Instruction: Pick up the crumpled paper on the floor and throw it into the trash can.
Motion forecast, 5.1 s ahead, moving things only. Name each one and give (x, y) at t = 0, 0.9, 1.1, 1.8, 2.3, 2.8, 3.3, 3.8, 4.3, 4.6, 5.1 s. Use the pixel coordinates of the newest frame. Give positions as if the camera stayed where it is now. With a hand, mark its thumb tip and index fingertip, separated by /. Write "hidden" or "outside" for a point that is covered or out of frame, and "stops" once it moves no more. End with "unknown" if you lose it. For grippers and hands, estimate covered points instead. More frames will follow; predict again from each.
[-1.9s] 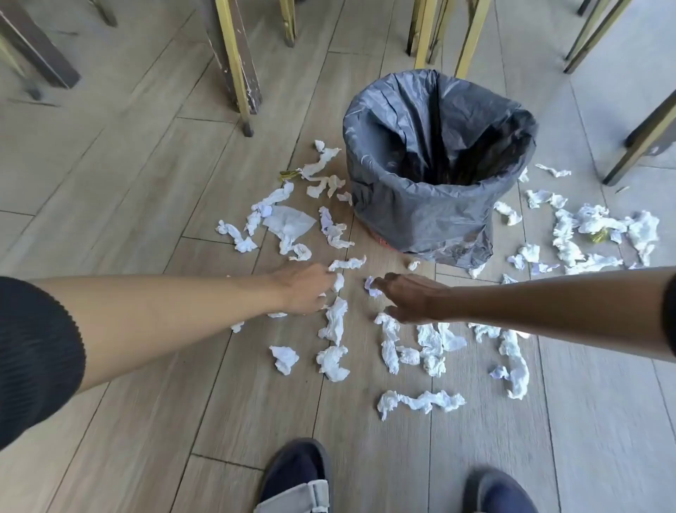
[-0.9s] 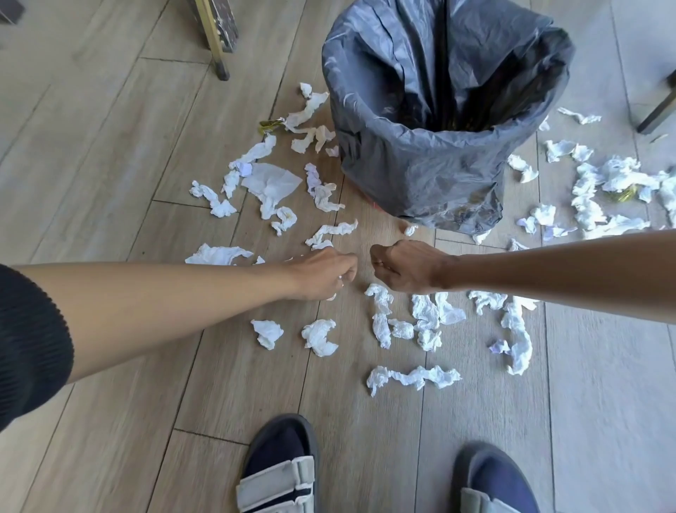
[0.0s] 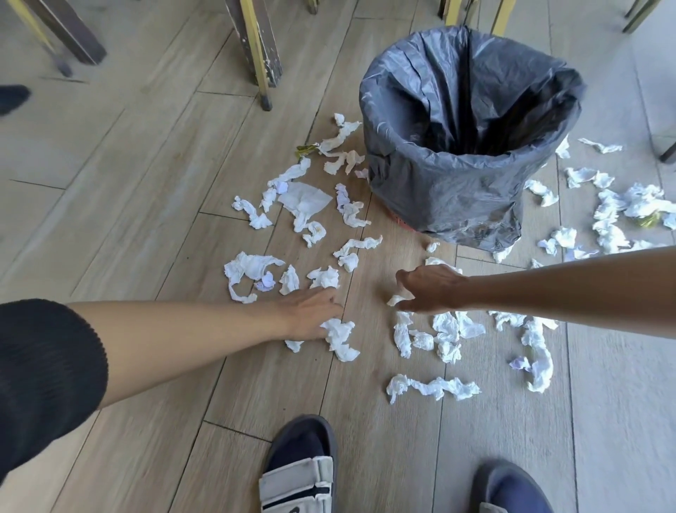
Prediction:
twisted white tissue: hidden hidden hidden hidden hidden hidden hidden (401, 91) (459, 81) hidden hidden
crumpled white tissue: (339, 338) (339, 338) (347, 344) hidden hidden hidden hidden (402, 91) (459, 80) hidden hidden
small white tissue wad: (294, 345) (294, 345) (294, 345) (294, 345) (294, 345) (305, 350) (351, 261) (402, 91) (459, 80) hidden hidden
short crumpled tissue: (400, 297) hidden hidden hidden hidden hidden hidden (505, 68) hidden hidden hidden
oblong white tissue wad: (402, 337) (402, 337) (402, 337) (402, 337) hidden hidden hidden (506, 71) (505, 75) hidden hidden
left hand: (328, 331)/(335, 315) (329, 312)/(342, 307) (352, 344)/(359, 321) (349, 324)/(312, 320) (321, 329)/(306, 323) (305, 349)/(305, 337) (359, 272)/(352, 261) (423, 60)/(402, 73) (464, 15)/(463, 50) (460, 5)/(460, 33) (414, 209)/(418, 208)
right hand: (395, 304)/(406, 283) (398, 293)/(408, 290) (406, 292)/(416, 288) (374, 294)/(403, 305) unknown

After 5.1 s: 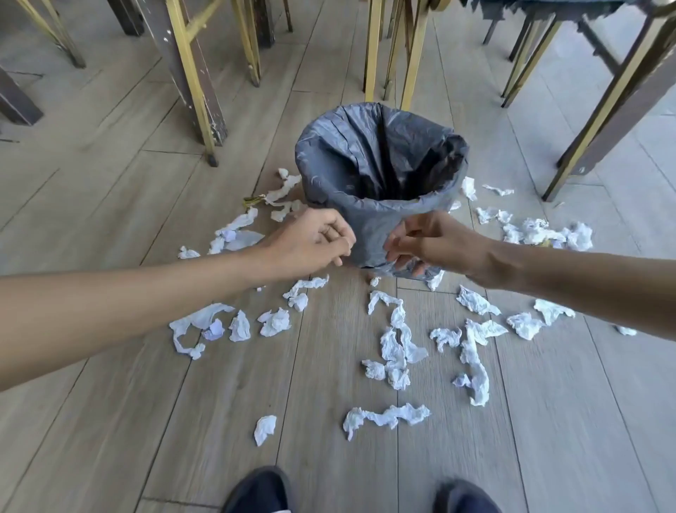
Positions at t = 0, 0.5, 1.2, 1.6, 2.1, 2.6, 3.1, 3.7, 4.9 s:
torn white tissue scrap: (264, 428) (264, 428) (293, 389) hidden hidden hidden hidden hidden hidden
long twisted tissue strip: (386, 418) (386, 418) (363, 419) (396, 414) (396, 414) (389, 410) (410, 401) hidden hidden
small white paper ball: (373, 369) (373, 369) (373, 369) (374, 370) (376, 371) (351, 367) hidden hidden hidden
crumpled white tissue: (398, 378) (398, 378) (398, 378) (398, 378) (398, 378) (398, 378) (398, 378) (384, 373) hidden
left hand: (346, 246)/(351, 245) (292, 380)/(304, 378) (289, 391)/(290, 392) (342, 351)/(327, 354) (378, 374)/(370, 361) (365, 363)/(339, 364) (386, 362)/(379, 359) (394, 380)/(378, 368) (377, 304)/(385, 294)
right hand: (393, 244)/(391, 254) (363, 358)/(364, 358) (361, 422)/(334, 405) (372, 382)/(365, 387) (421, 412)/(417, 383) (404, 419)/(411, 400) (434, 406)/(410, 385) (414, 362)/(443, 380) (405, 360)/(415, 355)

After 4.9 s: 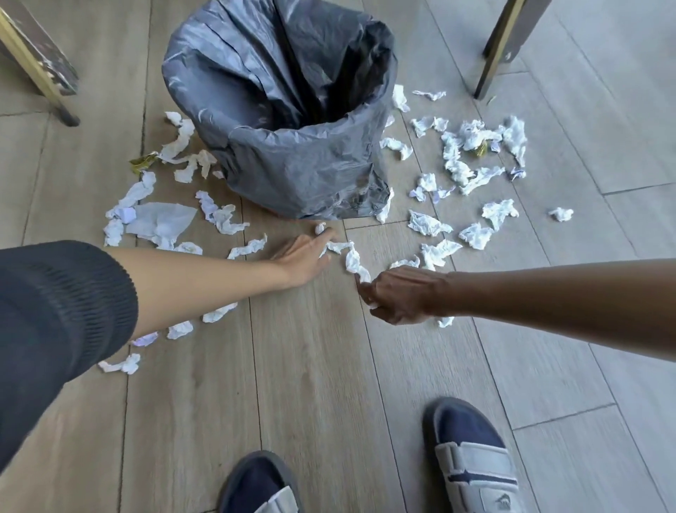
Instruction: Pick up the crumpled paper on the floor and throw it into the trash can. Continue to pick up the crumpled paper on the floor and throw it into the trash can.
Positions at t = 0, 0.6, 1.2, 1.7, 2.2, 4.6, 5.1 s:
long twisted tissue strip: hidden hidden (290, 91) outside hidden hidden hidden
crumpled white tissue: hidden hidden (243, 126) outside (248, 31) hidden hidden
crumpled white tissue: hidden (312, 266) (242, 125) outside (250, 33) hidden hidden
twisted tissue with flat end: (357, 265) (357, 265) (357, 265) (357, 265) (357, 265) (311, 309) hidden
thin bent tissue strip: (335, 248) (313, 265) (243, 126) outside (269, 36) hidden hidden
left hand: (328, 254)/(334, 240) (320, 267)/(302, 270) (269, 146)/(258, 133) outside outside (296, 292)/(307, 301) (397, 266)/(400, 250)
right hand: (370, 305)/(379, 298) (346, 290)/(357, 275) (272, 173)/(291, 162) outside outside unknown

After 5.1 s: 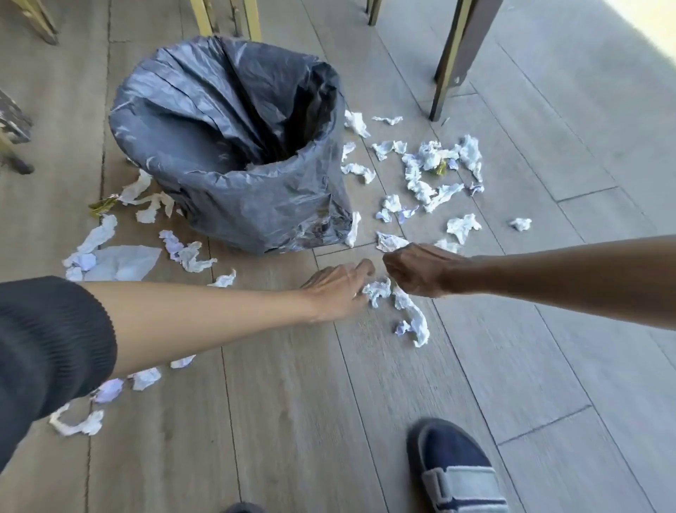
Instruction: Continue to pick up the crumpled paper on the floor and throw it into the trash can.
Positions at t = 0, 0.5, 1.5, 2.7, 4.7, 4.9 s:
twisted tissue with flat end: hidden hidden hidden hidden (348, 233) (310, 176)
small forked tissue wad: (376, 291) (366, 302) hidden hidden hidden hidden
long crumpled white tissue: (415, 318) (420, 328) hidden hidden (411, 186) (370, 147)
folded white tissue: (409, 271) (409, 271) (409, 271) (409, 271) (410, 188) (365, 154)
left hand: (367, 291)/(369, 273) (371, 305)/(361, 296) (387, 287)/(409, 273) (349, 286)/(340, 281) (348, 237)/(334, 242) (312, 185)/(294, 191)
right hand: (397, 270)/(404, 276) (414, 313)/(433, 299) (414, 339)/(421, 311) (380, 303)/(393, 298) (390, 161)/(394, 180) (370, 104)/(387, 131)

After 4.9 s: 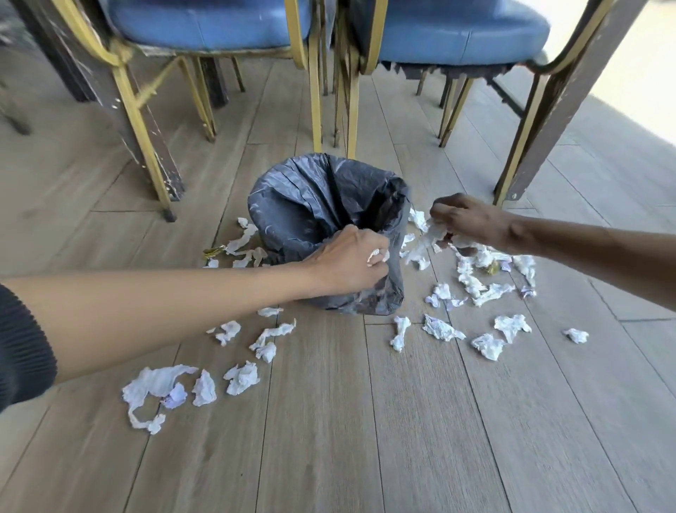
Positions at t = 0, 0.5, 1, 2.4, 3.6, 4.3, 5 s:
twisted tissue with flat end: (377, 255) (305, 199) (284, 185) hidden hidden hidden hidden
small forked tissue wad: hidden (305, 199) (284, 185) hidden hidden hidden hidden
long crumpled white tissue: (425, 241) (358, 179) (353, 183) hidden hidden hidden hidden
folded white tissue: (420, 245) (358, 178) (352, 183) hidden hidden hidden hidden
narrow white tissue scrap: (399, 332) (399, 332) (399, 332) (404, 337) (419, 312) hidden hidden
left hand: (376, 261)/(363, 263) (311, 182)/(311, 179) (311, 138)/(301, 154) (408, 325)/(411, 314) (409, 310)/(418, 305) (440, 298)/(429, 290) (426, 306)/(419, 312)
right hand: (428, 212)/(440, 232) (369, 153)/(371, 172) (347, 149)/(354, 166) (485, 324)/(497, 327) (445, 327)/(435, 313) (488, 295)/(505, 311) (486, 327)/(497, 322)

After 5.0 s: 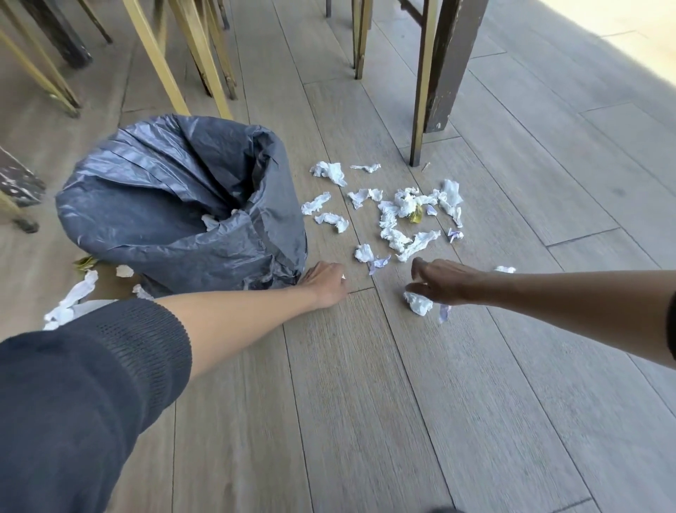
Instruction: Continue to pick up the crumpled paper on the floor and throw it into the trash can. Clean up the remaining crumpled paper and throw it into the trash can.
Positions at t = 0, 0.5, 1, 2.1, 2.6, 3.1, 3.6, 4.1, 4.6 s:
wrinkled oblong paper: hidden hidden hidden hidden hidden hidden hidden (316, 149) (176, 102)
rounded white paper wad: (418, 303) (429, 275) (427, 277) (371, 261) hidden hidden hidden (323, 148) (188, 102)
jagged white paper wad: (434, 280) (434, 280) (434, 280) (434, 280) (434, 280) (424, 286) (379, 284) (295, 234) (103, 153)
small lumpy tissue wad: (363, 253) (363, 253) (363, 250) hidden hidden hidden hidden hidden (149, 147)
thin lavender paper scrap: (378, 264) (378, 264) (384, 262) hidden hidden hidden hidden (304, 229) (124, 150)
left hand: (343, 277)/(334, 286) (360, 264)/(352, 280) (364, 267)/(380, 255) (335, 273)/(322, 289) (411, 277)/(399, 263) (420, 291)/(409, 288) (372, 293)/(358, 288) (310, 229)/(295, 226) (147, 157)/(128, 163)
right hand: (408, 288)/(420, 279) (409, 297)/(433, 297) (430, 285)/(437, 280) (367, 265)/(374, 262) (424, 249)/(446, 265) (441, 251)/(462, 267) (393, 230)/(422, 240) (298, 150)/(332, 174) (168, 112)/(188, 129)

